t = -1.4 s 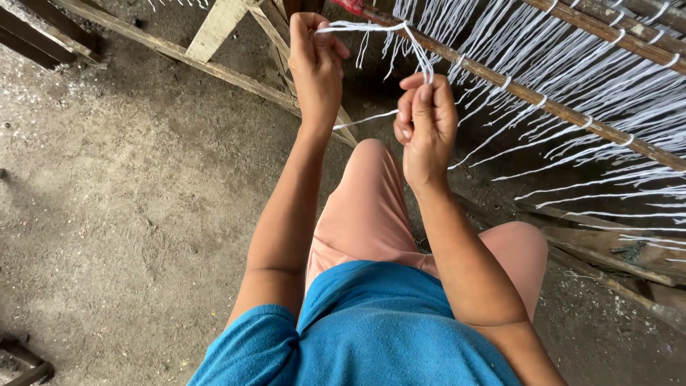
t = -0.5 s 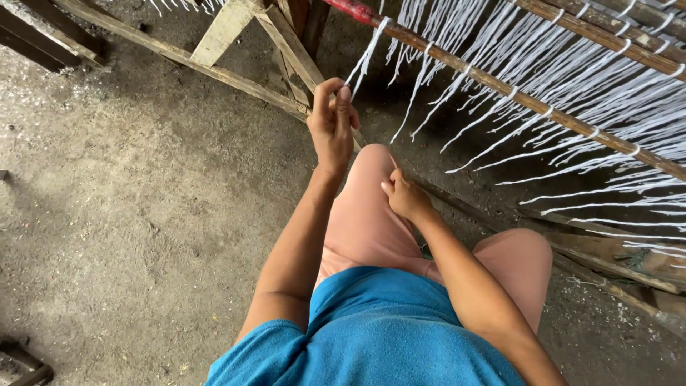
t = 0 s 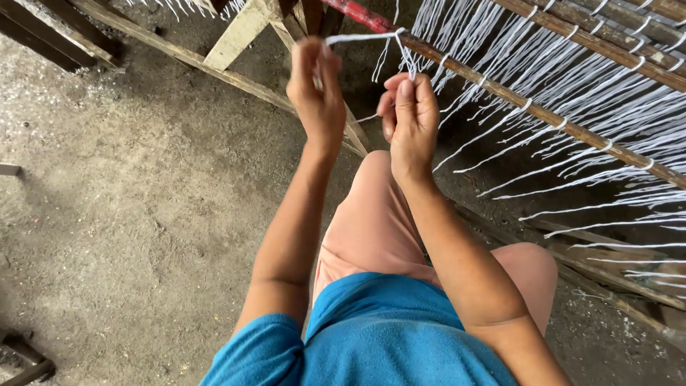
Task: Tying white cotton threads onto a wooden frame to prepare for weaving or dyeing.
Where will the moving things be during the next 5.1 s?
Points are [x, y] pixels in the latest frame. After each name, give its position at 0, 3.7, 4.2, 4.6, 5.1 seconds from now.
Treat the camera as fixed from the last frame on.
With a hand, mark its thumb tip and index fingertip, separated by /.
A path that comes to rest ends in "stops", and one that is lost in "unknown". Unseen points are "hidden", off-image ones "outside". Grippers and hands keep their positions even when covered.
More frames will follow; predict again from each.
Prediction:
bundle of white cotton threads: hidden hidden outside [554, 223] [579, 159]
white cotton thread: [370, 38] [383, 43] stops
left hand: [328, 54]/[336, 55] outside outside [644, 163]/[637, 182] [573, 178]/[568, 179]

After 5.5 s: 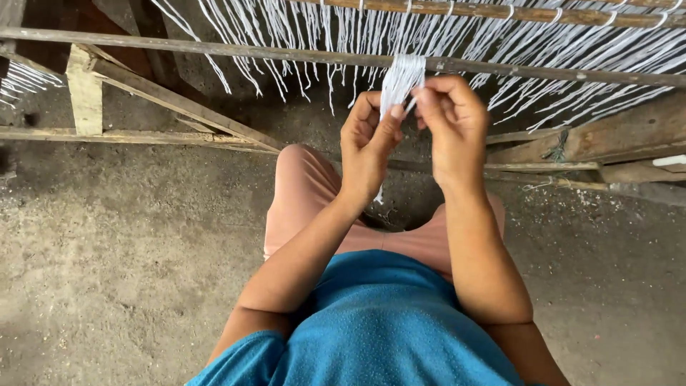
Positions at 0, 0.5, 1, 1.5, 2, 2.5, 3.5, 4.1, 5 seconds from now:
bundle of white cotton threads: [400, 88] [390, 94] [385, 86] [355, 100] [368, 99] [386, 88] [382, 83] [353, 92] [378, 83]
pair of white cotton threads: hidden [448, 91] [443, 108] [657, 145] [677, 124] [630, 132] stops
pair of white cotton threads: hidden hidden hidden hidden hidden hidden [433, 88] [599, 126] [597, 118]
left hand: [400, 106]/[401, 105] [389, 112]/[393, 123] [378, 108]/[383, 112] [359, 107]/[362, 115] [374, 111]/[376, 108] [383, 103]/[392, 101] [378, 102]/[384, 103] [361, 98]/[364, 103] [376, 97]/[382, 98]
right hand: [427, 94]/[423, 89] [410, 88]/[410, 83] [456, 87]/[437, 91] outside [581, 139]/[540, 145] [405, 89]/[404, 79] [421, 86]/[425, 85] [626, 96]/[597, 110] [394, 118]/[387, 117]

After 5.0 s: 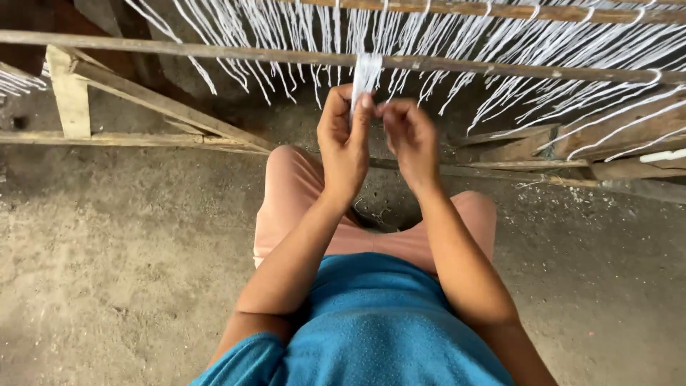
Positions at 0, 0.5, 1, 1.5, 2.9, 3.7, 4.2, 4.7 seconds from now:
bundle of white cotton threads: [366, 81] [363, 78] [367, 82] [367, 79] [368, 81] [350, 78] [339, 86] [353, 80]
pair of white cotton threads: hidden [398, 85] [396, 85] [418, 87] [420, 99] [439, 107] [539, 113] [511, 102]
left hand: [363, 96]/[369, 97] [355, 100]/[365, 105] [360, 103]/[371, 110] [368, 104]/[375, 103] [377, 105]/[378, 101] [354, 99]/[356, 109] [347, 97]/[350, 111] [360, 100]/[357, 107]
right hand: [384, 117]/[377, 117] [415, 80]/[409, 85] [384, 81]/[384, 71] [394, 84]/[398, 78] [394, 94]/[394, 85] [435, 88]/[425, 78] [562, 82]/[513, 102] [417, 142]/[416, 150]

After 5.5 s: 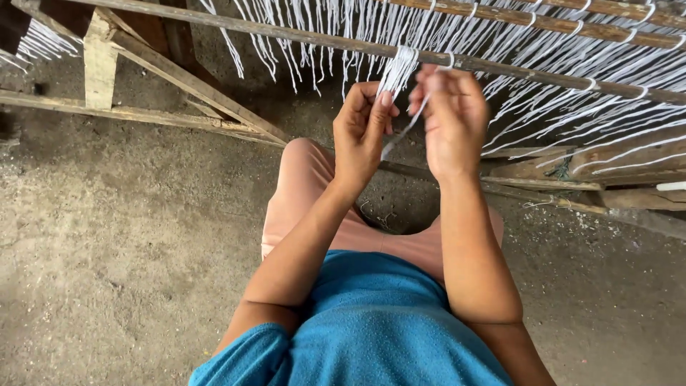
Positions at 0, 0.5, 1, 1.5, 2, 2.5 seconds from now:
bundle of white cotton threads: [398, 73] [389, 74] [393, 74] [399, 69] [346, 55] [349, 58]
pair of white cotton threads: [423, 104] [493, 110] [493, 102] [469, 97] stops
white cotton thread: hidden hidden hidden hidden [406, 99] [404, 76]
left hand: [387, 100]/[392, 100] [383, 95]/[388, 98] [382, 95]/[387, 95] [387, 84]/[395, 83] [337, 64]/[343, 71] [345, 77]/[354, 69]
right hand: [429, 82]/[427, 77] [490, 83]/[459, 73] [513, 82]/[455, 86] [377, 169]/[375, 176] [406, 77]/[403, 71] [373, 57]/[380, 60]

